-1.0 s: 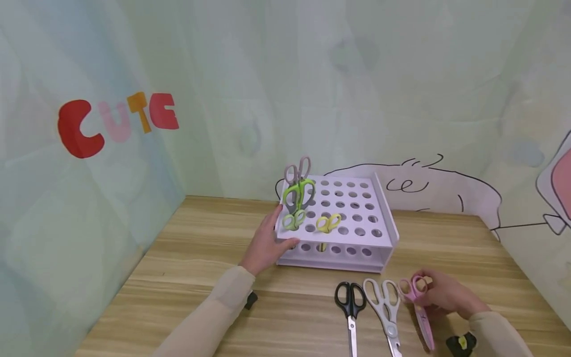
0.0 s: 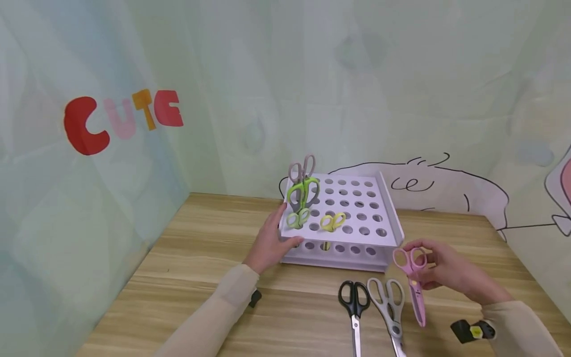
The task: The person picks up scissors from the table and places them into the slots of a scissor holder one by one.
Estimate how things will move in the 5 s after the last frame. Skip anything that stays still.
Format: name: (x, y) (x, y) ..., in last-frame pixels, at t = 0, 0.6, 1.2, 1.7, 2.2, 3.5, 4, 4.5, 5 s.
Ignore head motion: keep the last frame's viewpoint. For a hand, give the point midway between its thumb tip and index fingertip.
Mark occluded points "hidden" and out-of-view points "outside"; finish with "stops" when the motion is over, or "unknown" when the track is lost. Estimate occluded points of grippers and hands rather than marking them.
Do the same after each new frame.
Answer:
pink scissors: (413, 279) (397, 237) (386, 202) (369, 191) (351, 193) (330, 215) stops
right hand: (393, 261) (384, 224) (379, 189) (366, 180) (346, 182) (318, 208) (329, 195) (372, 179) (361, 241)

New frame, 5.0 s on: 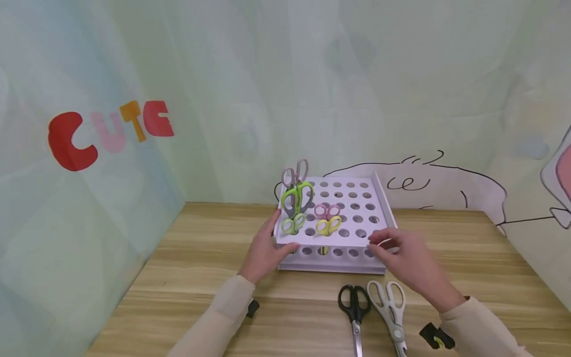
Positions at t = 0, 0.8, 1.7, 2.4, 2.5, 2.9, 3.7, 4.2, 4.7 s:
black scissors: (356, 322) (355, 321) (351, 318) (353, 309) (354, 305) (363, 278) (376, 215) (379, 194) (371, 195)
right hand: (357, 244) (340, 301) (331, 296) (333, 282) (333, 279) (345, 250) (371, 190) (378, 173) (365, 177)

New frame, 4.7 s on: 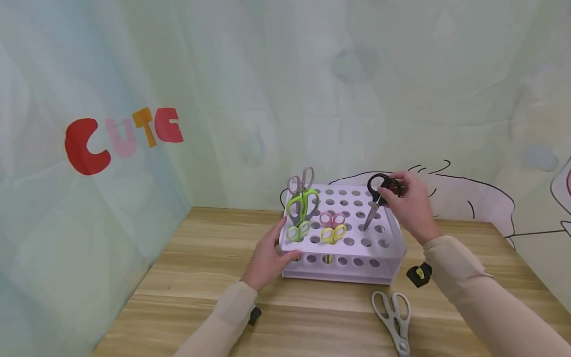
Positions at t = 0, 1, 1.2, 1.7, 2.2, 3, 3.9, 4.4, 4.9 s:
black scissors: (377, 202) (366, 227) stops
right hand: (371, 184) (355, 209) (355, 208) (356, 205) (358, 202) (369, 191) (383, 242) (383, 269) (378, 288)

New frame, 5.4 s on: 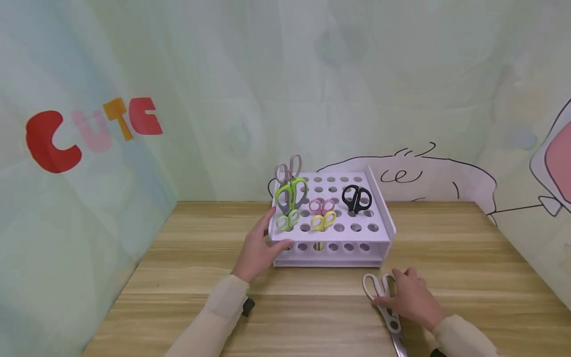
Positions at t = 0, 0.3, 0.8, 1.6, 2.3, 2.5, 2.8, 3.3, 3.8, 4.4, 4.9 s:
large white scissors: (391, 317) (391, 316) (395, 307) (395, 311) (389, 313) (387, 307) (385, 289) (388, 262) (384, 237) (381, 205) (377, 201)
right hand: (371, 283) (370, 287) (367, 286) (365, 296) (365, 293) (362, 281) (364, 264) (371, 238) (371, 213) (375, 187) (372, 184)

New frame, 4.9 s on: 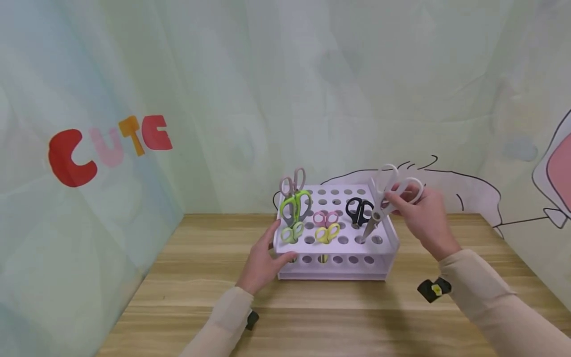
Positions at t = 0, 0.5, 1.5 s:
large white scissors: (380, 211) (373, 219) (363, 229)
right hand: (375, 195) (365, 203) (353, 218)

